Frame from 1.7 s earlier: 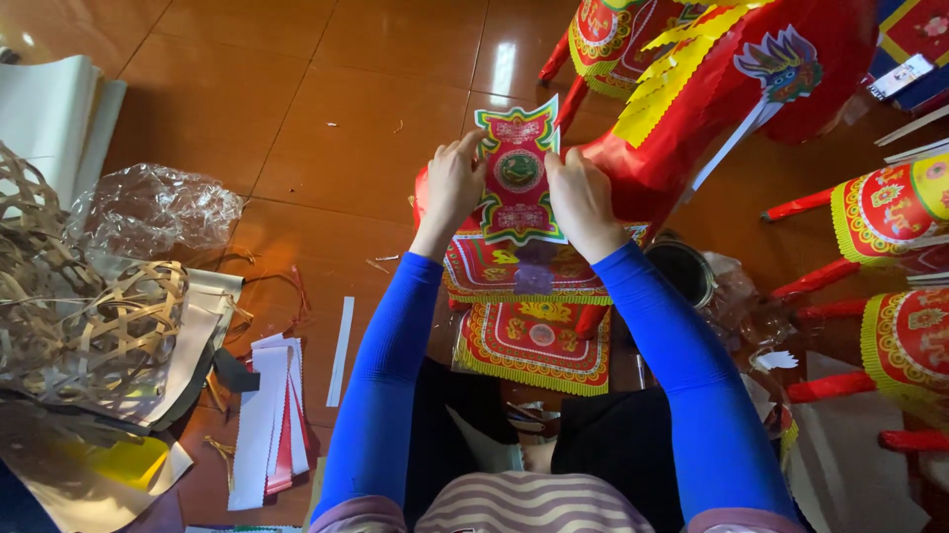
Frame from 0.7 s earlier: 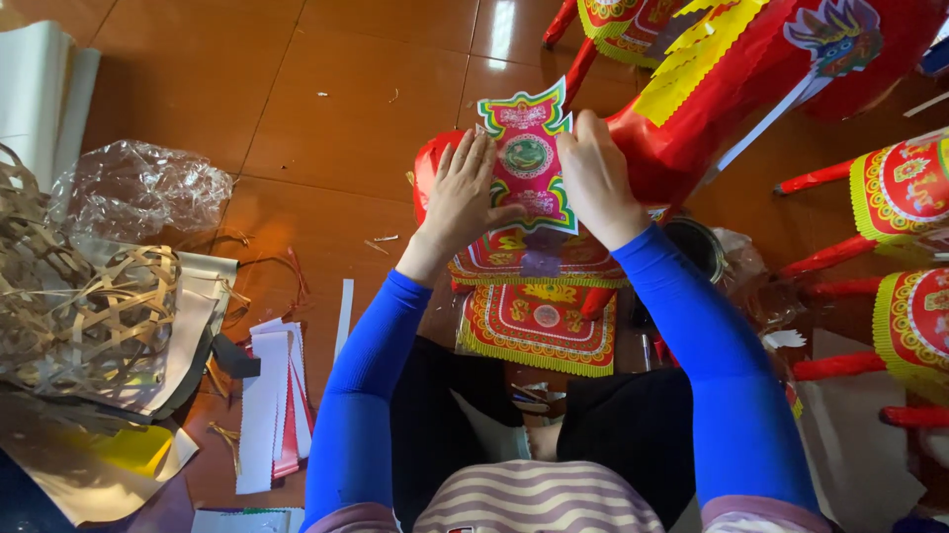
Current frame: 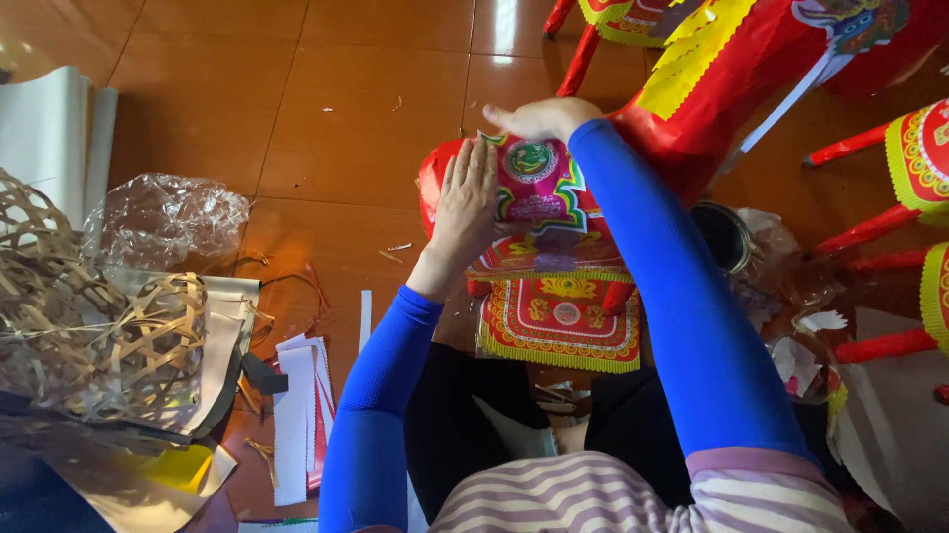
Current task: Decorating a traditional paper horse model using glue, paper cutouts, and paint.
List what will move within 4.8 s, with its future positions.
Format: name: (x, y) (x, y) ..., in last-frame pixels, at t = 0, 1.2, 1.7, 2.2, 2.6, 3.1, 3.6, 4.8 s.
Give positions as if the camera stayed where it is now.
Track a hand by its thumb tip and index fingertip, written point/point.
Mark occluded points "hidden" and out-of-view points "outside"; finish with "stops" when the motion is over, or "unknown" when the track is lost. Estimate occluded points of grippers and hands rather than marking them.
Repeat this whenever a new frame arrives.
red paper horse model: (638, 148) (638, 148) (605, 182) (537, 170) (503, 190) (547, 185) (579, 190) (591, 142)
pink and green ornate paper cutout: (531, 163) (597, 200) (665, 182) stops
left hand: (527, 231)/(491, 146) (501, 245)/(490, 156) (516, 372)/(513, 362) (582, 353)/(571, 330) (568, 366)/(548, 354) (536, 357)/(524, 344) (503, 288)/(486, 273) (485, 313)/(468, 293)
right hand: (480, 104)/(516, 122) (581, 228)/(566, 179) (612, 290)/(631, 278) (567, 325)/(581, 301) (622, 277)/(641, 234) (588, 275)/(598, 243) (580, 285)/(588, 277) (603, 314)/(607, 301)

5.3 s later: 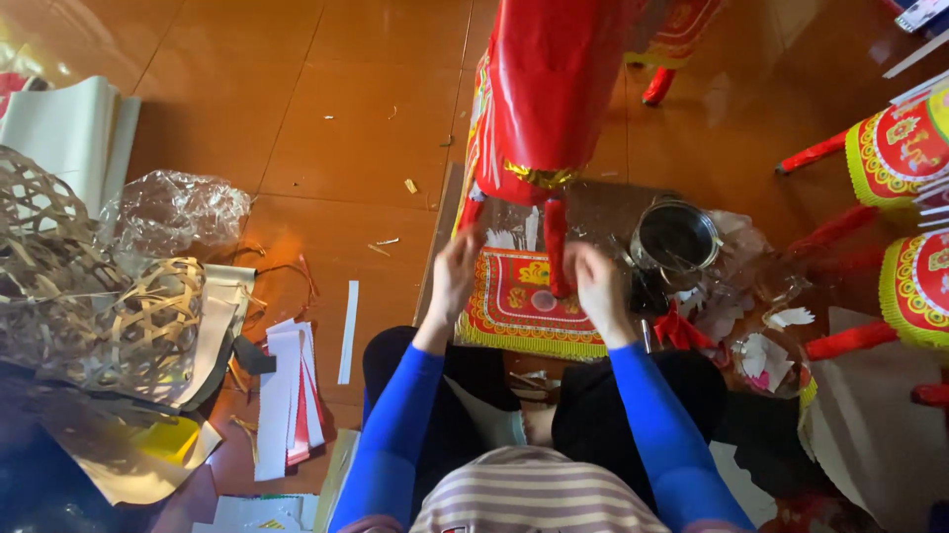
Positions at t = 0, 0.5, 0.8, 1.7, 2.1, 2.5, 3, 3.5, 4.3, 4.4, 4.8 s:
red paper horse model: (537, 104) (536, 86) (532, 88) (504, 176) stops
scalloped paper bib with white back and yellow-red print: (867, 422) (867, 422) (867, 422) (867, 422) (904, 441) (899, 437) (928, 439) (720, 397) (622, 370) (608, 375) (513, 329)
thin pale scrap strip: hidden hidden hidden hidden hidden hidden (864, 389) (611, 360) (552, 348) (545, 347) (745, 306)
left hand: (471, 244)/(485, 235) (477, 123)/(478, 76) (481, 114)/(476, 77) (461, 197)/(487, 202) (461, 334)/(471, 330) (475, 337)/(475, 337) (468, 339)/(472, 338) (553, 350)/(553, 349) (534, 370)/(544, 348) (534, 379)/(541, 355) (457, 352)/(464, 335)
right hand: (574, 263)/(565, 260) (569, 115)/(571, 87) (569, 125)/(555, 89) (605, 272)/(607, 246) (800, 430)/(789, 430) (809, 403)/(814, 400) (853, 424)/(853, 424) (605, 385)/(608, 383) (525, 360)/(512, 346) (555, 331)/(548, 325) (759, 294)/(751, 276)

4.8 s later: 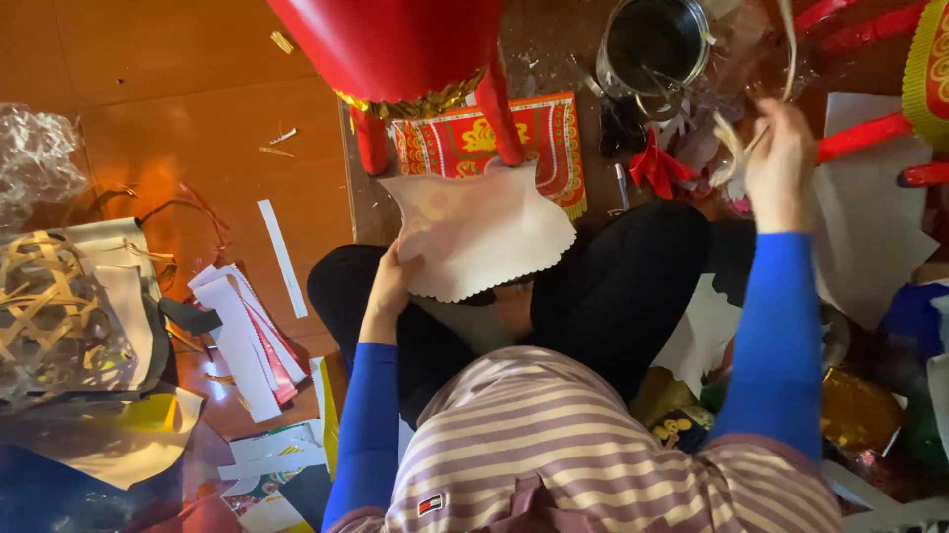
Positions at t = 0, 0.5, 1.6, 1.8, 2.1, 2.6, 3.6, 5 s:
scalloped paper bib with white back and yellow-red print: (477, 232) (474, 230) (449, 213) (445, 210) (436, 211) (428, 214) (443, 205) (445, 206)
thin dark glue brush: (675, 89) (675, 89) (618, 119) (607, 196) (525, 215) (487, 182) (437, 266) (527, 219)
thin pale scrap strip: (749, 141) (764, 38) hidden hidden hidden hidden hidden hidden
left hand: (422, 261)/(425, 238) (414, 259)/(414, 235) (419, 258)/(405, 221) (422, 252)/(398, 211) (412, 251)/(374, 211) (414, 246)/(373, 216) (383, 226)/(396, 223) (398, 243)/(390, 212)
right hand: (767, 122)/(760, 98) (795, 51)/(783, 36) (624, 140)/(609, 142) (613, 196)/(601, 183) (547, 250)/(536, 225) (504, 228)/(493, 191) (465, 280)/(446, 266) (527, 237)/(519, 237)

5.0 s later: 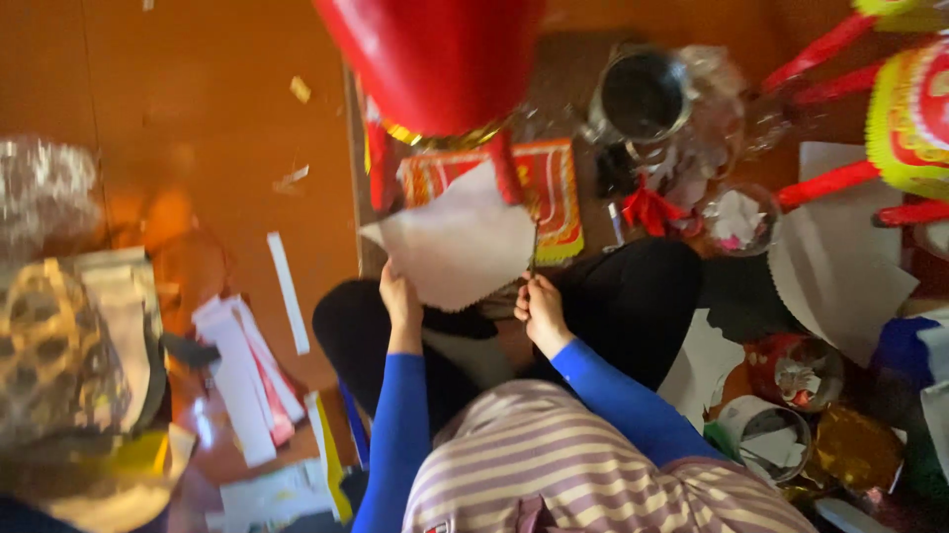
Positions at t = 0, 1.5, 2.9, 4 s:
scalloped paper bib with white back and yellow-red print: (457, 240) (465, 254) (414, 154) (374, 133)
thin dark glue brush: (532, 255) (662, 130) stops
left hand: (408, 277)/(400, 247) (425, 244)/(425, 222) (322, 44)/(339, 52) (358, 9)/outside
right hand: (533, 272)/(525, 272) (436, 289)/(437, 283) outside/(535, 40) (567, 48)/(570, 68)

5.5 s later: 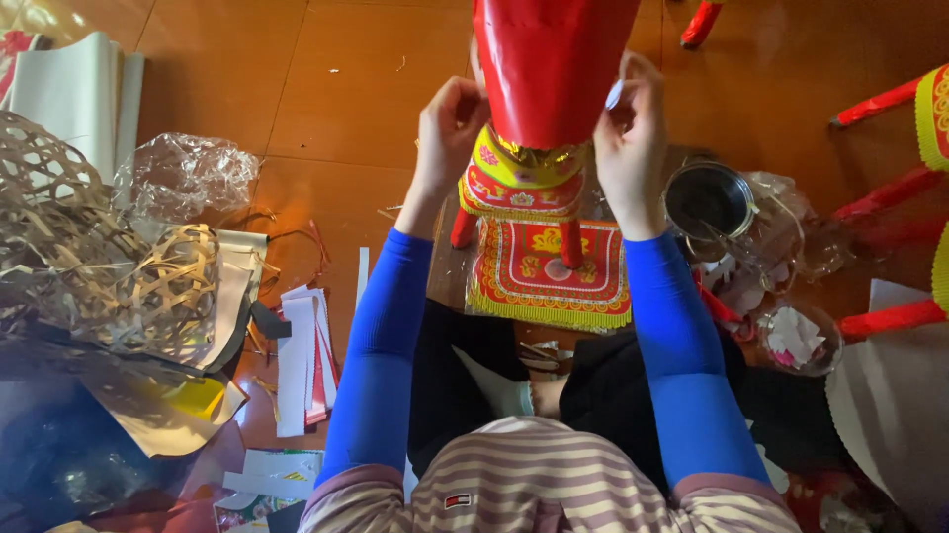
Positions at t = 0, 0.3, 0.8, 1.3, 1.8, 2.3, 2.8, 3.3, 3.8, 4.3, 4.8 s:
red paper horse model: (541, 89) (541, 89) (539, 100) (530, 91) (513, 140) (469, 126) (469, 126) (460, 69) (473, 62) (472, 60) (477, 73)
thin dark glue brush: (721, 240) (721, 240) (721, 240) (721, 240) (702, 250) (684, 259) (656, 258) (656, 177) (599, 158) (621, 92) (558, 54)
left hand: (487, 103)/(485, 105) (457, 120)/(449, 119) (447, 149)/(462, 128) (482, 161)/(488, 155) (472, 250)/(457, 226) (440, 300)/(441, 291) (432, 287)/(438, 279) (419, 174)/(406, 91) (456, 146)/(417, 65) (447, 156)/(447, 78) (454, 154)/(456, 79)
right hand: (598, 101)/(621, 72) (640, 121)/(665, 103) (616, 160)/(615, 154) (580, 210)/(577, 178) (537, 257)/(561, 229) (667, 268)/(675, 268) (660, 279)/(667, 273) (661, 229)/(645, 220) (623, 199)/(618, 183) (632, 163)/(624, 154) (670, 86)/(644, 70)

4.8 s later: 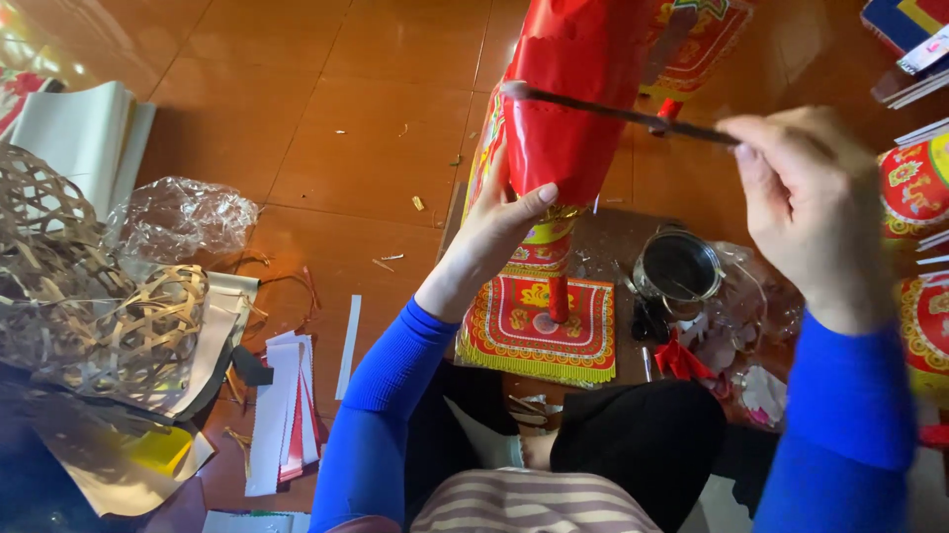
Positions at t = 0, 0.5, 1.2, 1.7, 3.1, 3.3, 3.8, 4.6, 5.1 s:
red paper horse model: (560, 126) (562, 133) (563, 133) (558, 145) (556, 123) (552, 131) (563, 121) (540, 125) (544, 129)
thin dark glue brush: (630, 116) (625, 153) (644, 151) (691, 235) (643, 221) (633, 233) (670, 227) (612, 233) (608, 236)
left hand: (551, 188)/(540, 130) (556, 185)/(538, 123) (540, 214)/(533, 125) (537, 232)/(543, 152) (558, 212)/(567, 198) (560, 206)/(569, 201) (545, 200)/(548, 211) (532, 205)/(538, 209) (538, 202)/(544, 218)
right hand: (745, 140)/(723, 127) (770, 120)/(738, 118) (836, 141)/(767, 120) (861, 261)/(790, 232) (655, 269)/(640, 254) (649, 278)/(635, 262) (644, 287)/(640, 271) (576, 279)/(561, 257) (569, 285)/(558, 274)

